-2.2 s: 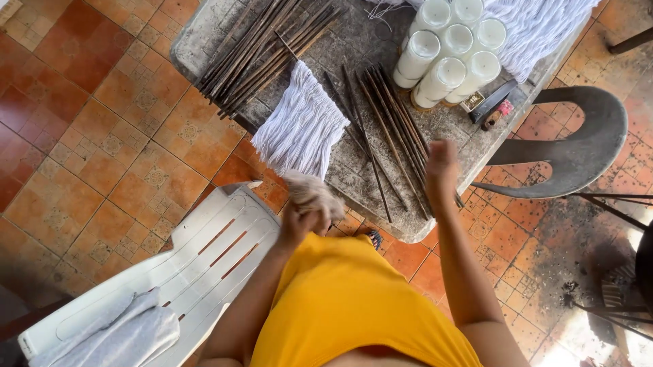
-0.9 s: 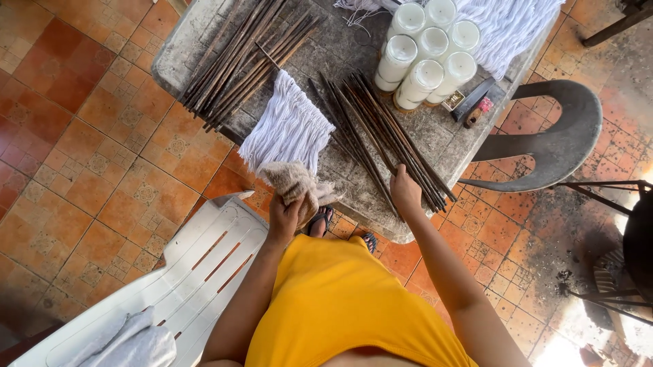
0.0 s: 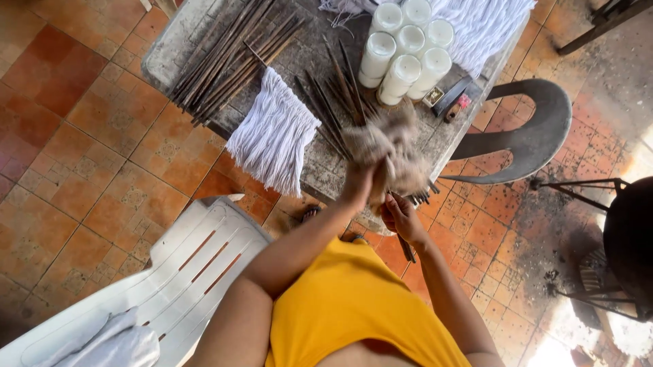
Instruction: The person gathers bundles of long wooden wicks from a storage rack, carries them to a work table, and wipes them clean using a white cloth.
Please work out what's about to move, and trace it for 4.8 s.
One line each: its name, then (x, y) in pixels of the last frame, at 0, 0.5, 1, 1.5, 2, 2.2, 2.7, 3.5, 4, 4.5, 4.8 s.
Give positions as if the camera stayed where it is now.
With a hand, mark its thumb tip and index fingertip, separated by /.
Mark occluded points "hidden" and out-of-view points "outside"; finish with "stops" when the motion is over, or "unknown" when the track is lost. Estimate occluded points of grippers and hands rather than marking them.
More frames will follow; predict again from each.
beige cloth: (386, 151) (393, 181) (381, 195) (369, 193) (276, 181) (281, 179) (288, 175) (361, 151) (363, 160) (372, 185) (361, 194)
few dark wooden sticks: (373, 153) (443, 131) (485, 98) (450, 83) (338, 130) hidden hidden hidden hidden hidden hidden
few dark wooden sticks: hidden hidden hidden hidden hidden hidden (368, 131) (369, 182) (354, 145) (428, 122) (405, 93)
left hand: (387, 148)/(387, 146) (385, 199)/(388, 186) (373, 209)/(377, 199) (373, 207)/(377, 197) (279, 183)/(276, 174) (285, 185)/(281, 174) (291, 180)/(290, 171) (361, 130)/(360, 136) (377, 161)/(370, 157) (373, 204)/(367, 195) (364, 201)/(368, 193)
right hand: (390, 195)/(386, 211) (435, 139)/(415, 155) (460, 126)/(434, 138) (405, 147)/(389, 163) (364, 177)/(368, 174) (364, 167)/(375, 162) (382, 168)/(395, 156) (370, 200)/(376, 200) (368, 209)/(372, 210) (405, 135)/(383, 150) (374, 157)/(364, 169)

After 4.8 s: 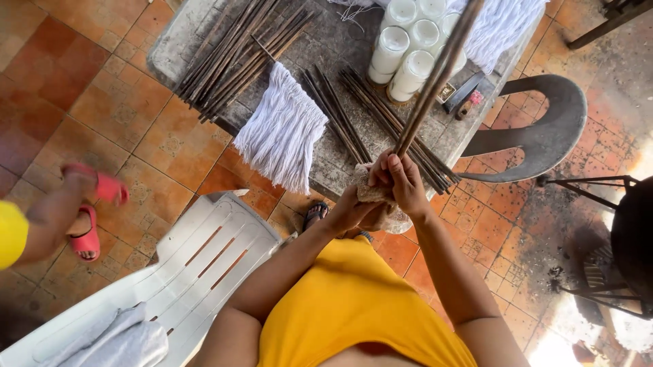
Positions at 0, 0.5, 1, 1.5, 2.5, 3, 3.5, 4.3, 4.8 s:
beige cloth: (377, 194) (342, 205) (311, 176) (311, 171) (347, 165) (331, 116) (374, 161) (354, 174) (296, 173)
few dark wooden sticks: (428, 92) (488, 88) (357, 138) hidden hidden hidden hidden hidden hidden
few dark wooden sticks: hidden hidden hidden (390, 133) (362, 154) (360, 177) (382, 120) (454, 89) (375, 97)
left hand: (382, 200)/(384, 192) (344, 220)/(335, 213) (312, 182)/(309, 175) (314, 174)/(309, 169) (357, 154)/(359, 162) (329, 96)/(325, 102) (388, 169)/(390, 165) (363, 193)/(347, 185) (297, 169)/(294, 167)
right hand: (395, 157)/(384, 169) (462, 121)/(441, 136) (370, 171)/(377, 154) (403, 163)/(411, 155) (383, 175)/(385, 175) (383, 217)/(381, 232) (419, 155)/(406, 146) (394, 132)/(380, 144) (385, 139)/(387, 142)

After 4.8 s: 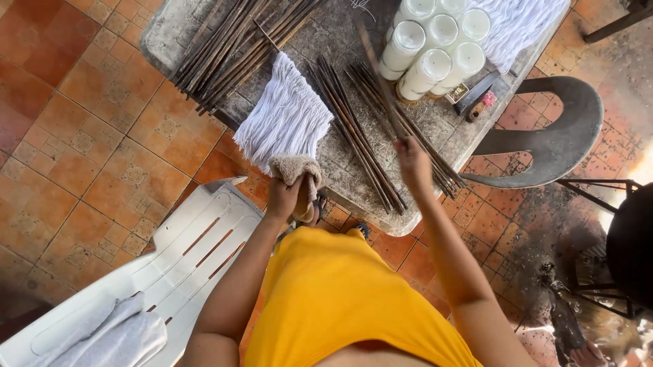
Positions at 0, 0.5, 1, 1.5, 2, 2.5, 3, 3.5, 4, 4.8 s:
beige cloth: (300, 178) (297, 180) (313, 182) (353, 142) (352, 133) (391, 168) (378, 211) (328, 211) (312, 193) (317, 190)
few dark wooden sticks: hidden hidden (401, 135) (373, 174) (380, 187) (440, 153) (471, 155) (502, 159) (371, 135) hidden
left hand: (302, 175)/(298, 171) (299, 180)/(298, 170) (307, 173)/(310, 168) (369, 117)/(357, 122) (357, 122)/(351, 119) (401, 205)/(398, 188) (391, 221)/(388, 202) (346, 217)/(338, 217) (317, 199)/(314, 186) (324, 193)/(322, 182)
right hand: (395, 147)/(397, 150) (406, 161)/(413, 152) (410, 170)/(418, 163) (384, 213)/(389, 216) (390, 218)/(396, 223) (441, 165)/(422, 137) (464, 166)/(424, 178) (502, 159)/(483, 170) (372, 164)/(383, 150) (416, 156)/(425, 151)

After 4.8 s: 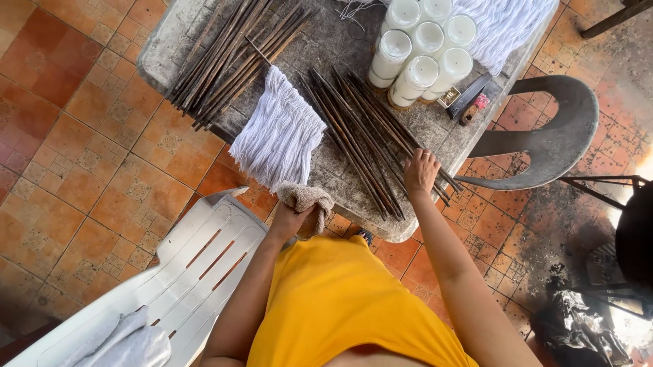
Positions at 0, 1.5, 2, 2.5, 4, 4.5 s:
beige cloth: (306, 202) (381, 199) (328, 125) (375, 182) (299, 194) (297, 186)
few dark wooden sticks: (393, 133) (347, 127) (380, 209) (393, 155) (363, 142) hidden
left hand: (312, 204)/(311, 193) (392, 176)/(384, 196) (315, 99)/(330, 103) (387, 209)/(385, 201) (295, 191)/(282, 177) (296, 186)/(285, 171)
right hand: (408, 163)/(416, 157) (392, 224)/(386, 219) (404, 250)/(395, 256) (433, 181)/(425, 154) (377, 172)/(377, 157) (394, 164)/(401, 153)

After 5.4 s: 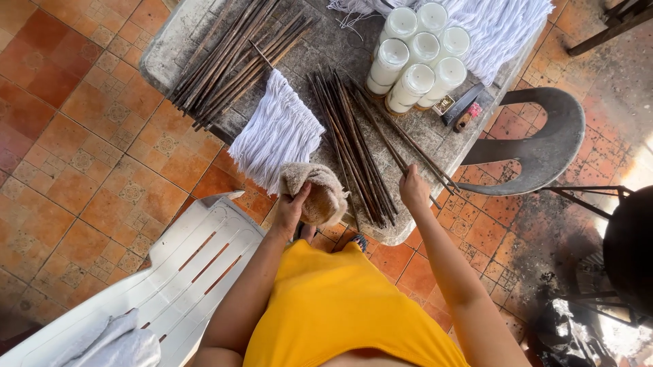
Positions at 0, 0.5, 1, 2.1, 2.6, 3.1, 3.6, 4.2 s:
beige cloth: (314, 191) (328, 202) (360, 190) (383, 208) (359, 195) (306, 199) (311, 187) (314, 182)
few dark wooden sticks: (388, 143) (387, 146) (355, 159) (472, 136) (398, 103) (381, 114) (352, 137) hidden
pair of dark wooden sticks: (413, 146) (413, 146) (413, 146) (413, 146) (413, 146) (413, 146) (413, 146) (383, 130)
left hand: (320, 177)/(286, 169) (338, 198)/(320, 187) (374, 176)/(358, 170) (387, 216)/(370, 218) (366, 202)/(361, 175) (310, 190)/(303, 189) (314, 182)/(308, 172) (320, 177)/(309, 164)
right hand: (403, 179)/(407, 176) (402, 184)/(409, 178) (382, 219)/(378, 234) (423, 171)/(400, 183) (372, 154)/(365, 171) (388, 129)/(379, 131) (353, 177)/(367, 165) (404, 174)/(409, 171)

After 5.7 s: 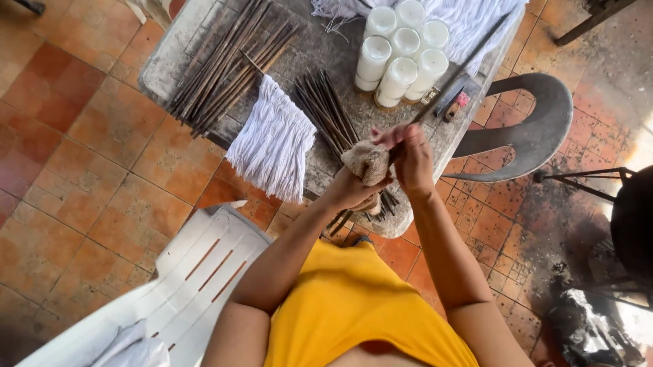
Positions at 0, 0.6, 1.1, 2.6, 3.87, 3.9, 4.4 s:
beige cloth: (366, 168) (314, 198) (296, 177) (460, 61) stops
large bundle of dark wooden sticks: (332, 120) (332, 120) (332, 120) (352, 105) (398, 102) (408, 106) (453, 120)
pair of dark wooden sticks: (434, 105) (445, 91) (338, 125) hidden hidden hidden hidden
left hand: (400, 177)/(387, 156) (331, 210)/(323, 210) (317, 175)/(311, 169) (328, 177)/(326, 173) (403, 161)/(390, 151) (405, 164)/(393, 153) (407, 162)/(403, 147)
right hand: (417, 127)/(397, 141) (467, 102)/(441, 113) (344, 154)/(361, 140) (365, 197)/(385, 173) (372, 166)/(375, 154) (373, 165)/(377, 152) (408, 156)/(413, 153)

